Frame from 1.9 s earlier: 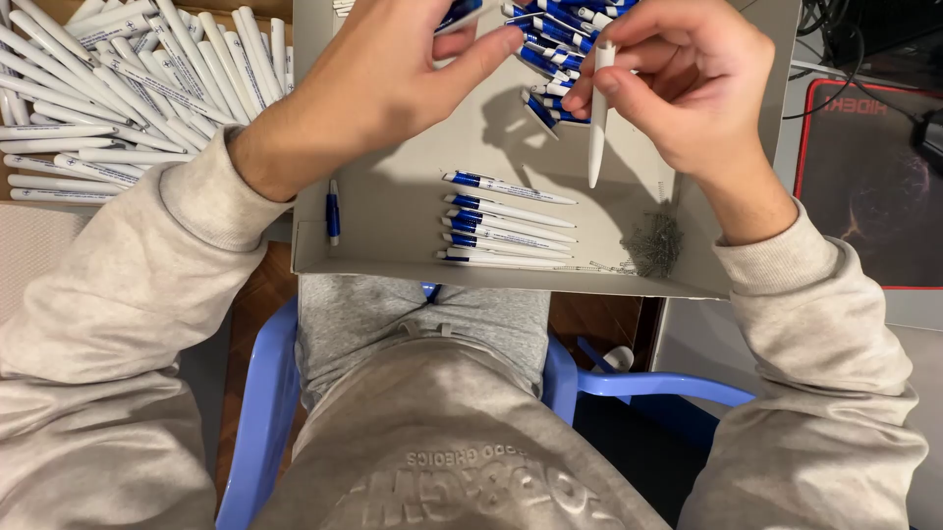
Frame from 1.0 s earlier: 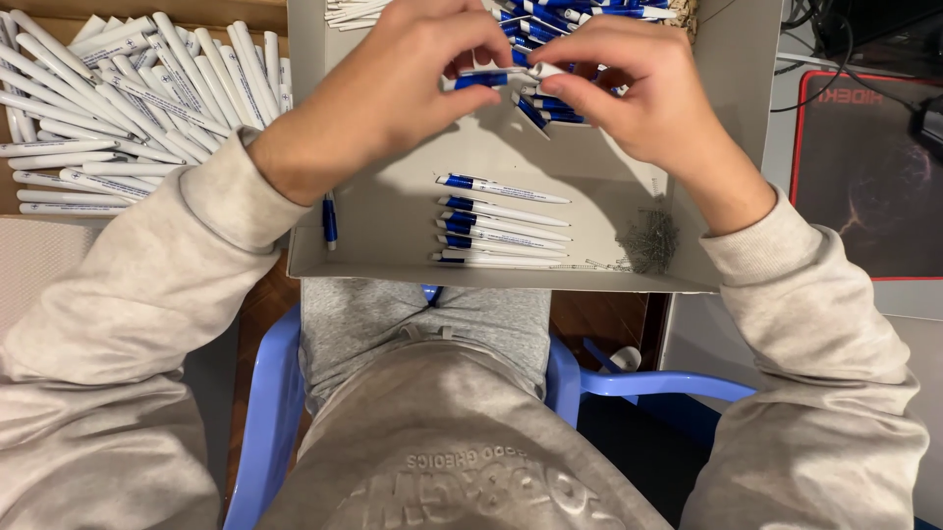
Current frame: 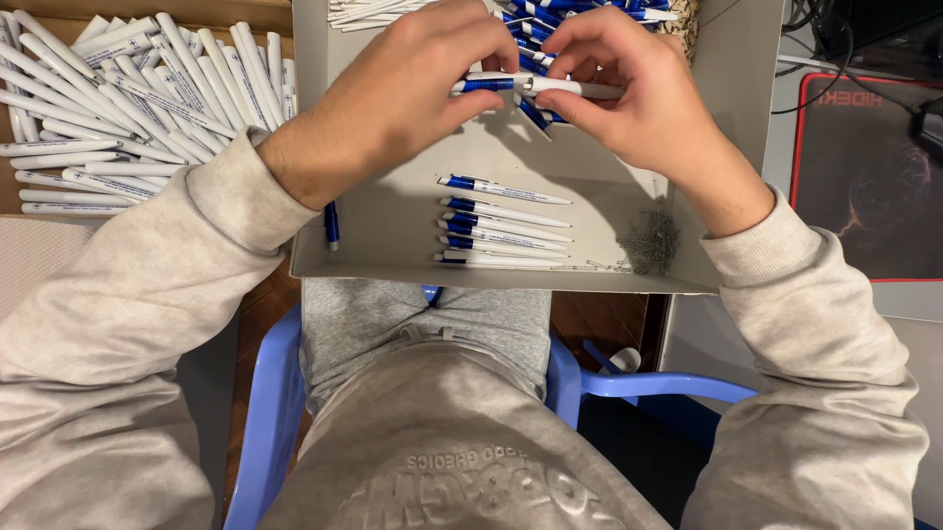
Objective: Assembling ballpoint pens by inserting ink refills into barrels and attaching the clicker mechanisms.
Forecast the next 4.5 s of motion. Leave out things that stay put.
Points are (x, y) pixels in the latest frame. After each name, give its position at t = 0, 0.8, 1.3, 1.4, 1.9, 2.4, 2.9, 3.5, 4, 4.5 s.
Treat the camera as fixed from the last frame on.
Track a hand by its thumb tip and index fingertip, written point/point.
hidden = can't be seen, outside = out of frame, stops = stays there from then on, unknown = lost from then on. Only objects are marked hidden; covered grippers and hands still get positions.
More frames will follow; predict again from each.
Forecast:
white pen barrel: (575, 88) (561, 102) (570, 69) (564, 73) (566, 67) (560, 71) (559, 63) (547, 57) (555, 49) (542, 44)
blue and white pen clicker: (486, 84) (497, 95) (497, 74) (494, 75) (495, 63) (494, 65) (484, 52) (479, 50) (471, 44) (463, 42)
left hand: (501, 105)/(502, 73) (508, 118)/(510, 89) (501, 90)/(535, 62) (499, 92)/(527, 63) (497, 77)/(511, 59) (505, 84)/(511, 63) (492, 62)/(500, 49) (490, 63)/(496, 51) (476, 56)/(492, 47) (474, 55)/(480, 42)
right hand: (541, 96)/(554, 51) (535, 122)/(551, 95) (546, 76)/(550, 65) (545, 80)/(547, 65) (548, 70)/(547, 63) (557, 62)/(550, 81) (547, 79)/(543, 48) (567, 50)/(561, 65) (554, 75)/(562, 32) (568, 39)/(574, 63)

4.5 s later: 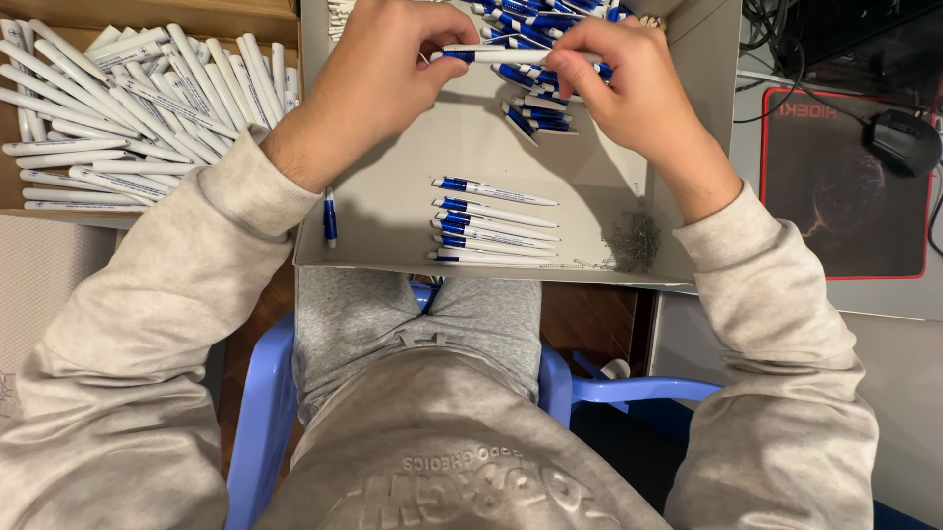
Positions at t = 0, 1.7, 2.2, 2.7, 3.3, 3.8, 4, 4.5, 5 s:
white pen barrel: (528, 56) (520, 62) (519, 86) (522, 181) (524, 191) stops
blue and white pen clicker: (455, 54) (454, 36) (459, 74) (467, 176) stops
left hand: (466, 65)/(471, 53) (432, 41)/(457, 32) (427, 60)/outside (162, 89)/(148, 74) (164, 108)/(170, 97) unknown
right hand: (550, 51)/(557, 73) (530, 79)/(538, 78) (546, 96)/(535, 102) (540, 190)/(539, 179) (573, 139)/(579, 141) (660, 160)/(679, 185) (652, 193)/(675, 209) (677, 90)/(691, 110) (673, 68)/(691, 71)

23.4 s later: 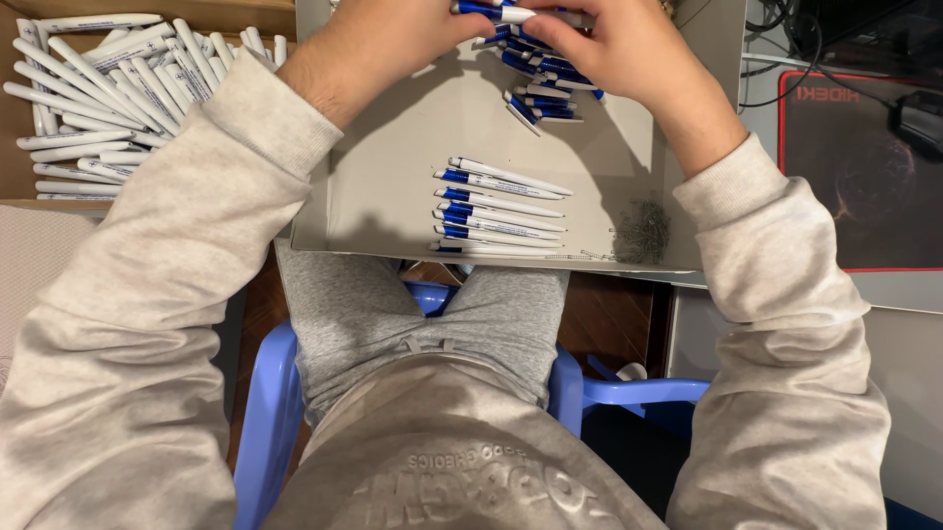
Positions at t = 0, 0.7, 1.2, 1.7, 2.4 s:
right hand: (535, 23)/(524, 0) (535, 21)/outside (536, 29)/outside (537, 21)/outside (537, 22)/outside

